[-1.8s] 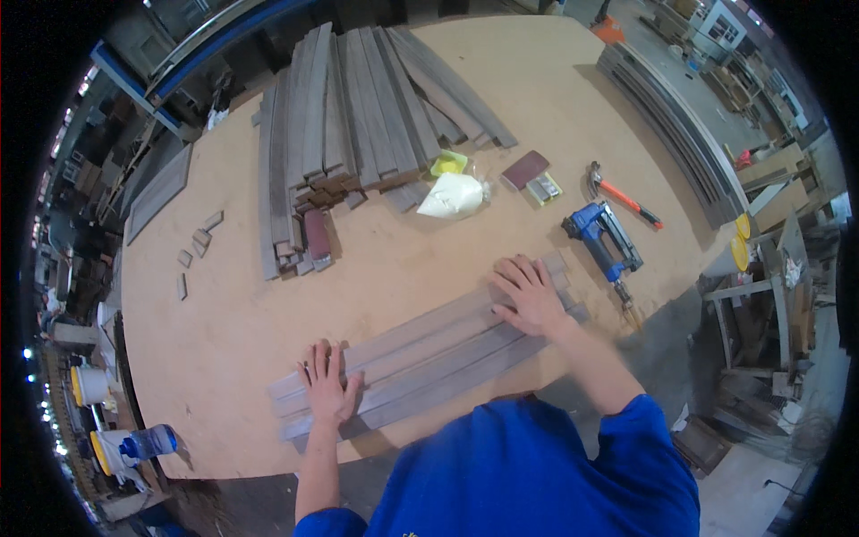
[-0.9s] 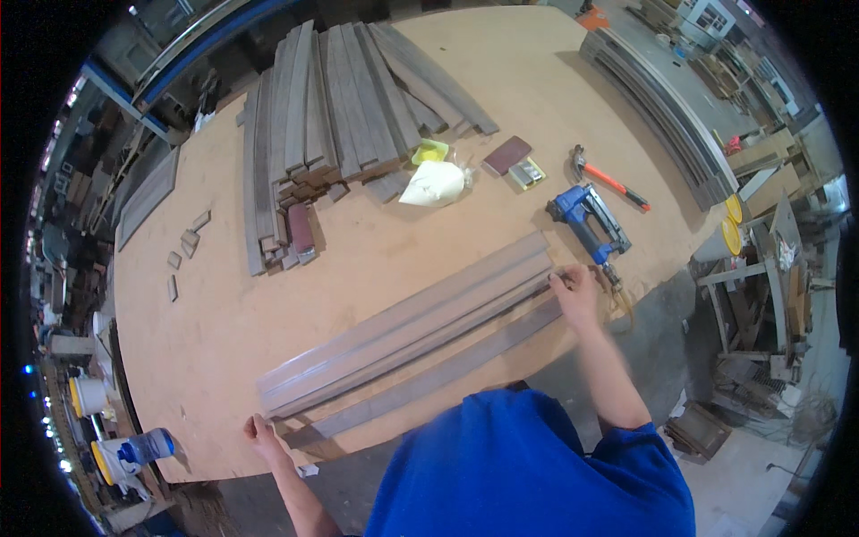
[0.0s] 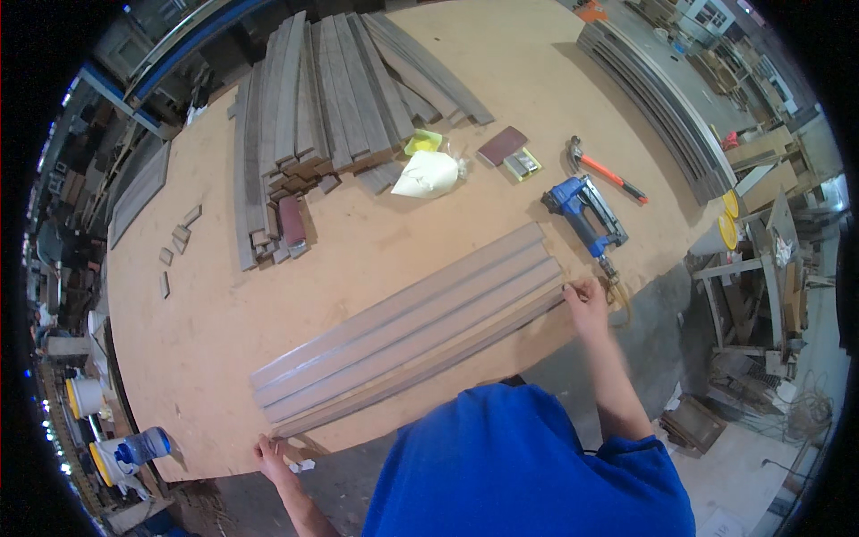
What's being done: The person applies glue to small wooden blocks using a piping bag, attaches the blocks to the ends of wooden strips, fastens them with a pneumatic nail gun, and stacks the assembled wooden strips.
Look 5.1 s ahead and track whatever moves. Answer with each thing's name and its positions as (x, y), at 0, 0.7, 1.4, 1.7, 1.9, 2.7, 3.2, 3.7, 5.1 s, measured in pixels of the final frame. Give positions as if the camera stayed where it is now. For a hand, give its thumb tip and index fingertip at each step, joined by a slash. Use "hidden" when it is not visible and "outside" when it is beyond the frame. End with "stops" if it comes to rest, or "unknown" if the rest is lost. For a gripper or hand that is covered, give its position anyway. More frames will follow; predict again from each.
long wooden strip: (399, 298) (388, 304) (394, 289) (403, 289) (406, 291) (383, 297) (370, 310) (371, 316) (429, 290)
long wooden strip: (405, 315) (399, 320) (400, 308) (405, 307) (406, 310) (402, 321) (410, 323) (420, 259) (420, 259)
long wooden strip: (413, 334) (409, 340) (408, 329) (414, 325) (415, 329) (413, 342) (422, 344) (429, 274) (429, 274)
long wooden strip: (424, 367) (418, 359) (418, 351) (428, 347) (428, 350) (406, 349) stops
small wooden block: (181, 234) (181, 234) (181, 234) (181, 234) (181, 234) (181, 234) (181, 234) (181, 234) (358, 346)
left hand: (262, 438)/(268, 440) (320, 372)/(291, 358) (310, 367)/(288, 351) (302, 374)/(278, 359) (303, 372)/(277, 359) (311, 373)/(280, 358) (318, 370)/(286, 356) (280, 357)/(259, 341) (196, 269)/(210, 272)
right hand: (564, 291)/(573, 283) (487, 295)/(489, 259) (502, 264)/(512, 233) (504, 259)/(515, 232) (508, 260)/(519, 233) (535, 242)/(539, 215) (535, 254)/(537, 235) (411, 317)/(408, 293) (327, 350)/(330, 326)

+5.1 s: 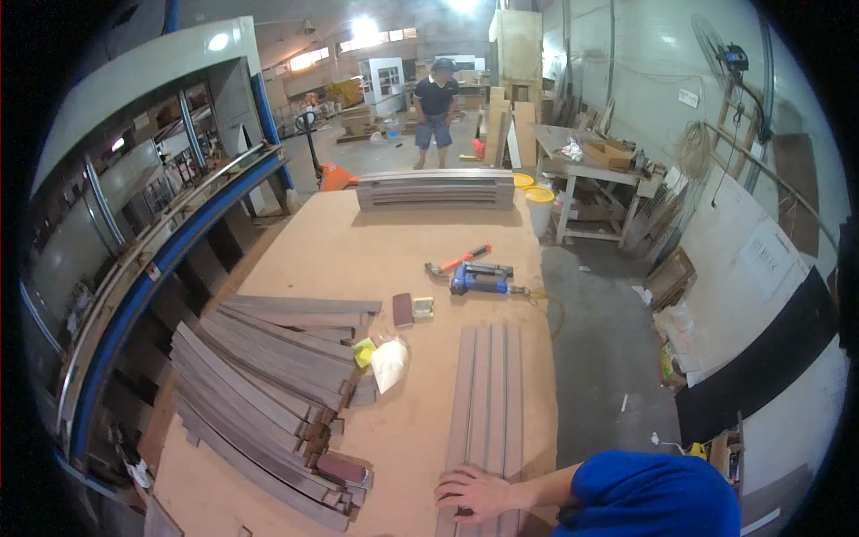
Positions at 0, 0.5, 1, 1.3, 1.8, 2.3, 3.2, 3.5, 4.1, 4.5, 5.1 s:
small wooden block: (464, 511) (519, 497) (567, 479) (593, 493) (656, 527) outside outside outside outside outside outside
left hand: outside (509, 513)/(480, 506) (604, 462)/(600, 462) (639, 487)/(639, 484) (677, 514)/(673, 515) outside outside outside outside outside outside
right hand: (456, 518)/(439, 504) (493, 524)/(486, 529) (623, 468)/(613, 476) (650, 496)/(638, 504) (667, 529)/(658, 527) outside outside outside outside outside outside

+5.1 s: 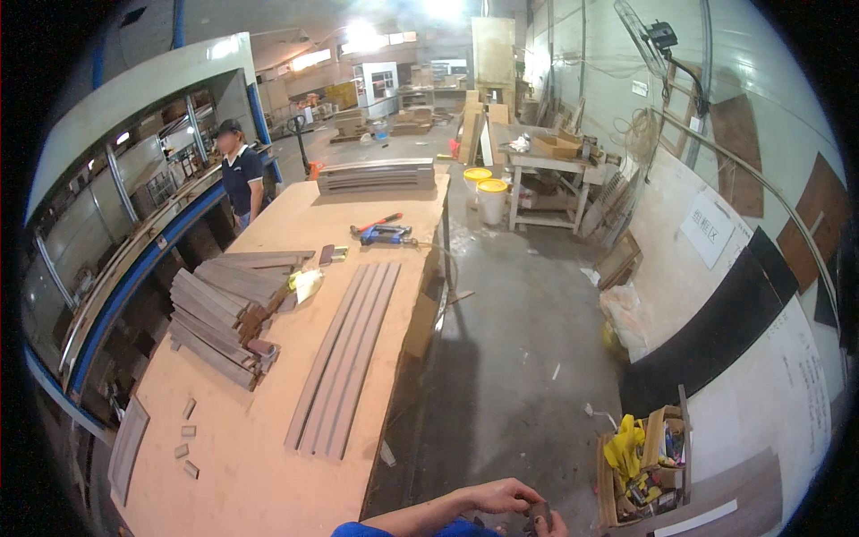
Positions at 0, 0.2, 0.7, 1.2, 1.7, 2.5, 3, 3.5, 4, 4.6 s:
small wooden block: (540, 511) (549, 516) (527, 524) (479, 509) (389, 489) outside outside outside outside outside
left hand: (529, 509)/(543, 505) (538, 512)/(551, 506) (483, 527)/(488, 521) outside (392, 530)/(394, 532) outside outside outside outside outside
right hand: (538, 515)/(531, 516) (548, 519)/(540, 521) (523, 526)/(515, 523) (480, 514)/(474, 514) (398, 495)/(398, 498) (372, 533)/(378, 535) outside outside outside outside

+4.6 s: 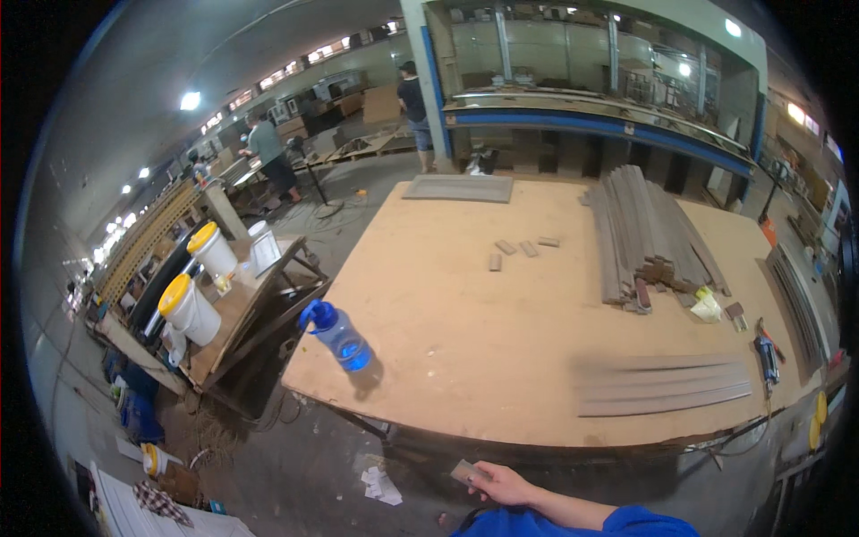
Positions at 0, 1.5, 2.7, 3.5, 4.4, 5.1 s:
small wooden block: (467, 473) hidden (646, 338) stops
small wooden block: (495, 262) (495, 262) (521, 334) (557, 353) (557, 353) (555, 342)
small wooden block: (549, 242) (549, 242) (561, 347) (611, 385) (616, 378) (668, 330)
left hand: (394, 516)/(396, 517) (510, 350)/(503, 332) (525, 341)/(519, 336) (585, 382)/(587, 386) (592, 379)/(595, 383) (555, 364)/(549, 358)
right hand: (469, 478)/(466, 478) (652, 327)/(656, 308) (554, 359)/(561, 346) (594, 396)/(606, 383) (597, 394)/(611, 380) (659, 347)/(667, 334)

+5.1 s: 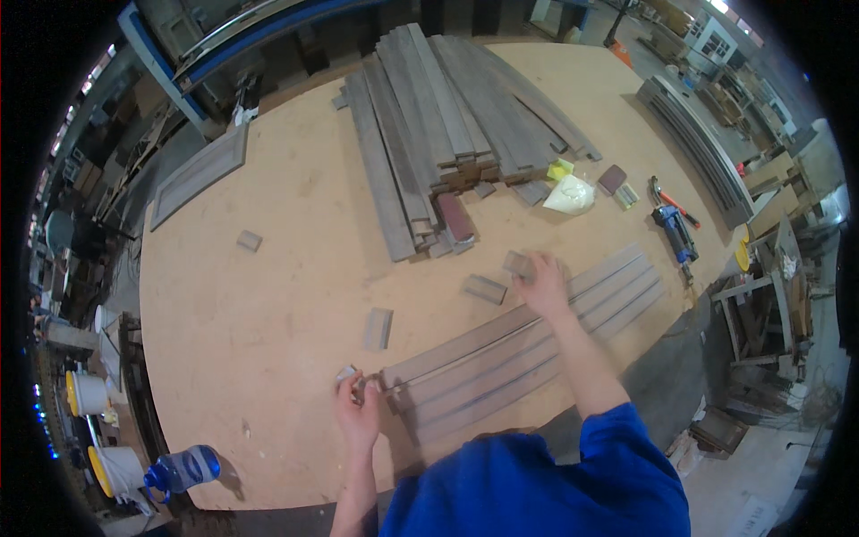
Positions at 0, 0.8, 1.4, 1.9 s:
small wooden block: (349, 377) (400, 347) (435, 334) (430, 346)
small wooden block: (519, 266) (528, 246) stops
left hand: (372, 385)/(362, 375) (415, 351)/(392, 327) (428, 324)/(431, 333) (427, 328)/(428, 337)
right hand: (514, 282)/(521, 257) (451, 352)/(441, 327) (454, 349)/(446, 331) (445, 363)/(440, 338)

